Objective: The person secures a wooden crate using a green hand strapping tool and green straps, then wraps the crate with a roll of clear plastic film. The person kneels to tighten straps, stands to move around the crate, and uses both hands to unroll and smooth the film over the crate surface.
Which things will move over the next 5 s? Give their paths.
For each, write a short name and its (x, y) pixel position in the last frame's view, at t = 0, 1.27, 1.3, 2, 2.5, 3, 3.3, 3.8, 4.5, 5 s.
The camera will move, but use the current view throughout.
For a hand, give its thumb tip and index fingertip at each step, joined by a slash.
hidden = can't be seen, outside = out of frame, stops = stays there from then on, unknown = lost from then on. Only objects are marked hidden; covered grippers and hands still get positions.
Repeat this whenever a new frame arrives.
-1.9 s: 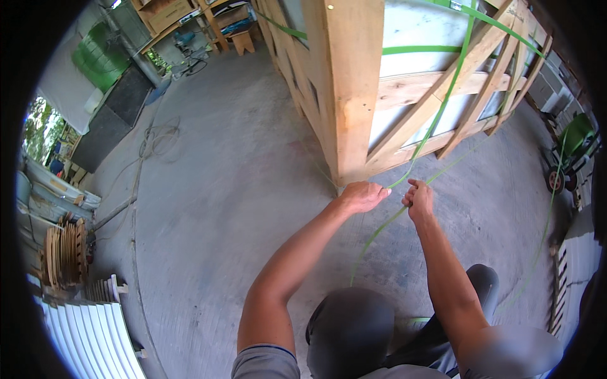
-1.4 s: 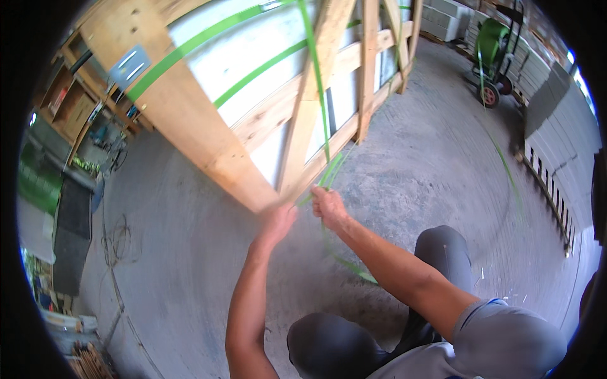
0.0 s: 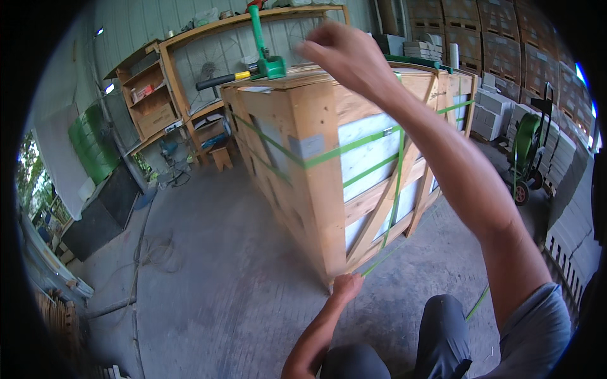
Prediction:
green plastic strap: (375, 264) (363, 271) (362, 271) (364, 272) (368, 272) (365, 270) (367, 266) stops
green strap tensioner: (268, 63) (448, 279) (445, 281) (442, 291) (437, 292) (454, 248) (446, 187) (387, 289) (383, 285) (373, 281)
left hand: (364, 275)/(356, 279) (352, 282)/(344, 283) (351, 283)/(344, 283) (351, 283)/(343, 289) (353, 281)/(344, 285) (353, 278)/(346, 279) stops
right hand: (300, 47)/(316, 41) (444, 300)/(448, 303) (440, 307)/(443, 310) (440, 286)/(440, 292) (431, 307)/(439, 309) (452, 266)/(452, 270) (433, 209)/(431, 214) (380, 301)/(379, 306) (378, 297)/(376, 301) (368, 294)/(367, 300)

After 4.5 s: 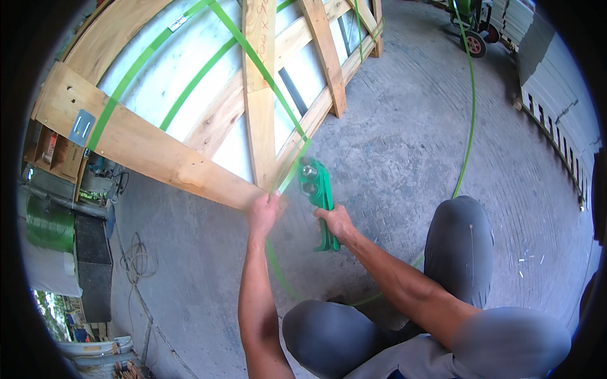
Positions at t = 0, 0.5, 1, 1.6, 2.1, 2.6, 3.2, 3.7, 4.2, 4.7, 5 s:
green plastic strap: (289, 176) (287, 174) (287, 168) (321, 174) (288, 175) (292, 174) (283, 176) (278, 167) stops
green strap tensioner: (320, 192) (305, 191) (299, 185) (283, 189) (274, 195) stops
left hand: (277, 192)/(273, 207) (279, 196)/(275, 207) (277, 194)/(273, 202) (301, 227)/(309, 238) (263, 232)/(265, 244) (266, 230)/(268, 248) (259, 220)/(259, 224) (254, 215)/(253, 218) stops
right hand: (316, 211)/(319, 215) (301, 212)/(304, 219) (293, 207)/(290, 214) (283, 225)/(282, 226) (274, 202)/(273, 202) (277, 199)/(273, 204) (268, 207)/(269, 211) (271, 201)/(277, 205) (273, 201)/(283, 210) (275, 200)/(287, 208) (271, 199)/(277, 204)

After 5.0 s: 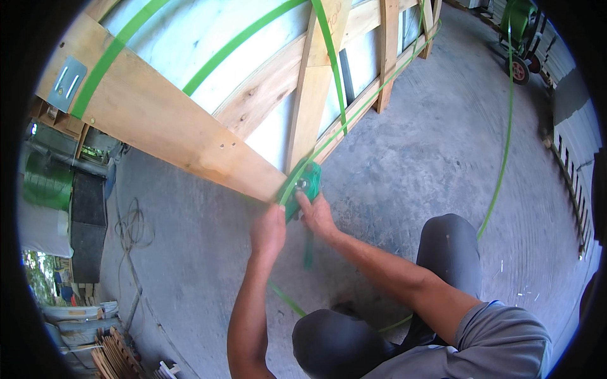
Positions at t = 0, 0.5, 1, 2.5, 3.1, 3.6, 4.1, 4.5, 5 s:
green plastic strap: (313, 157) (314, 156) (317, 152) (315, 153) (338, 138) (335, 134) (337, 133) (338, 131) (341, 124)
left hand: (281, 208)/(279, 214) (283, 209)/(280, 215) (280, 210)/(277, 214) (286, 211)/(286, 217) (289, 225)/(286, 229) (285, 223)/(282, 227) (293, 218)/(287, 216) (293, 211)/(286, 212) (292, 219)/(280, 219)
right hand: (300, 192)/(303, 198) (299, 192)/(300, 202) (300, 196)/(312, 198) (300, 198)/(315, 206) (302, 198)/(312, 208) (297, 191)/(309, 201) (305, 179)/(318, 187) (306, 178)/(312, 191) (332, 207)/(336, 213)

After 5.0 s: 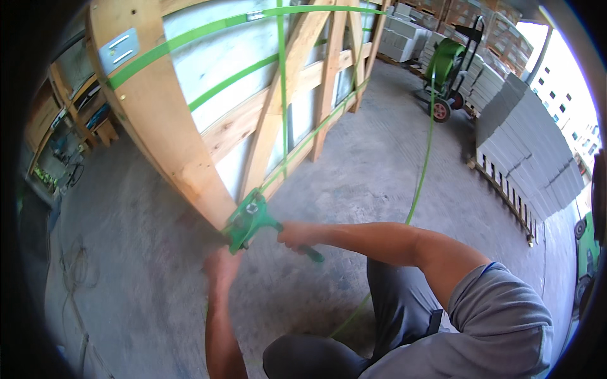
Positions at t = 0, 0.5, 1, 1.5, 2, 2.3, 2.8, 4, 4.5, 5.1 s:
green strap tensioner: (249, 219) (251, 216) (253, 216) (255, 214) (253, 219) (253, 223) (252, 219) (244, 232) (248, 232) (251, 231)
left hand: (243, 252)/(231, 253) (246, 245)/(233, 249) (249, 245)/(236, 248) (249, 249)/(237, 245) (242, 256)/(235, 249) (243, 259)/(232, 253) (239, 261)/(228, 261) stops
right hand: (279, 240)/(282, 245) (278, 245)/(282, 247) (267, 248)/(269, 252) (298, 245)/(307, 248) (245, 265)/(252, 273) (247, 270)/(258, 277) (304, 246)/(314, 243) (258, 274)/(269, 276) (250, 272)/(259, 276) (257, 275)/(264, 280)

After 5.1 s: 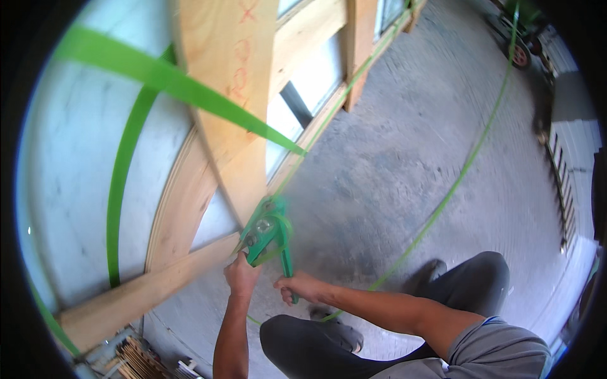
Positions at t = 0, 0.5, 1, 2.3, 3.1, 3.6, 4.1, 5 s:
green plastic strap: (303, 156) (303, 156) (506, 294) (440, 97) (440, 97) (440, 97) (440, 97) (363, 165)
green strap tensioner: (267, 230) (266, 234) (256, 245) stops
left hand: (259, 256)/(246, 254) (261, 262)/(249, 250) (467, 307)/(470, 301) unknown
right hand: (275, 284)/(282, 288) (326, 343)/(331, 341) outside unknown

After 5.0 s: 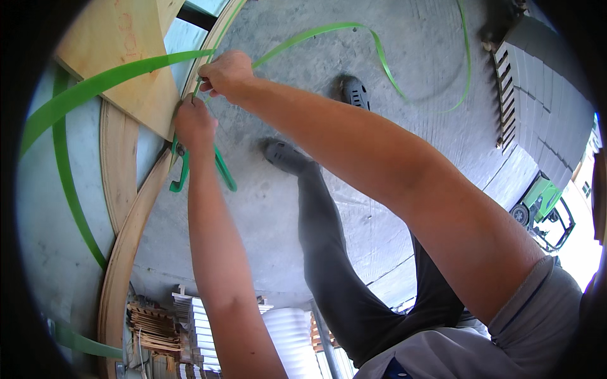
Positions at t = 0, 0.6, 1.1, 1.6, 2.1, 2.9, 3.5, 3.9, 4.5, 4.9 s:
green plastic strap: (275, 52) (267, 62) (278, 78) (299, 65) stops
left hand: (196, 99)/(201, 103) (197, 100)/(200, 99) (199, 110)/(191, 101) outside unknown
right hand: (203, 72)/(207, 79) (203, 79)/(204, 85) (210, 84)/(213, 87) (381, 178)/(376, 179) unknown

